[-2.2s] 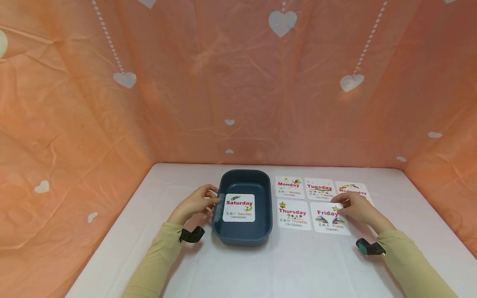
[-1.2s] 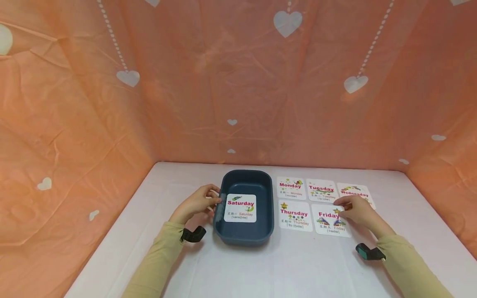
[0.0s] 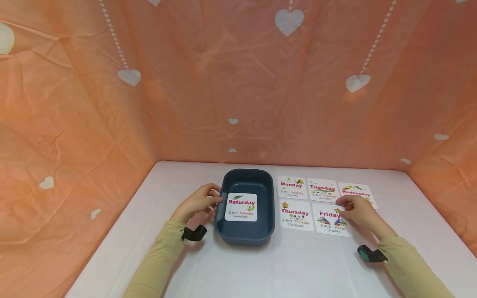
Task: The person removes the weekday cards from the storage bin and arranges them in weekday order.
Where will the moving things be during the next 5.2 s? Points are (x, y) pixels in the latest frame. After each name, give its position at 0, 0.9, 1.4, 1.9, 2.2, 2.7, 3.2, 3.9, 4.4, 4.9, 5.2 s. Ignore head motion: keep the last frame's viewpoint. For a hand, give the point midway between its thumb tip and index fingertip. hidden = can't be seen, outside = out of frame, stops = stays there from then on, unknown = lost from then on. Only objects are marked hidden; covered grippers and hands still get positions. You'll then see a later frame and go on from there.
right hand: (336, 210) (313, 191) (287, 185) (262, 180) (251, 180) (241, 184) (238, 185) (238, 189) (240, 193) (242, 197) (243, 197)

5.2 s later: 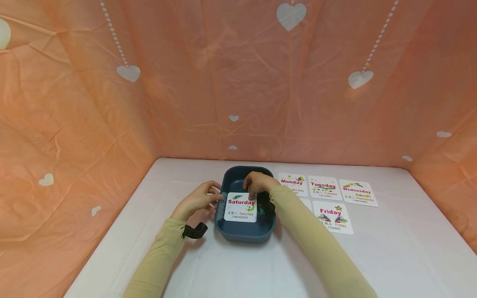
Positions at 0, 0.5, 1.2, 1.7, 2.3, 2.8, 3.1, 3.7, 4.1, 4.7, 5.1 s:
white Saturday card: (241, 207) (241, 205) (242, 196) (244, 191) (253, 179) (276, 175) (296, 178) (338, 193) (358, 203) (377, 220) (375, 220)
right hand: (244, 195) (245, 194) (247, 187) (250, 180) (260, 167) (285, 162) (304, 166) (346, 181) (363, 194) (378, 207) (375, 209)

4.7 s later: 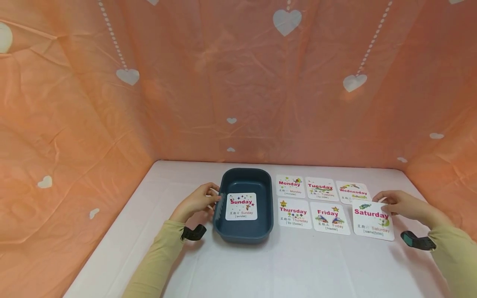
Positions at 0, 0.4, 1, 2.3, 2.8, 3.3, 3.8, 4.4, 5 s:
right hand: (374, 208) (371, 210) (367, 213) (357, 195) (319, 177) (286, 169) (261, 172) (243, 180) (238, 186)

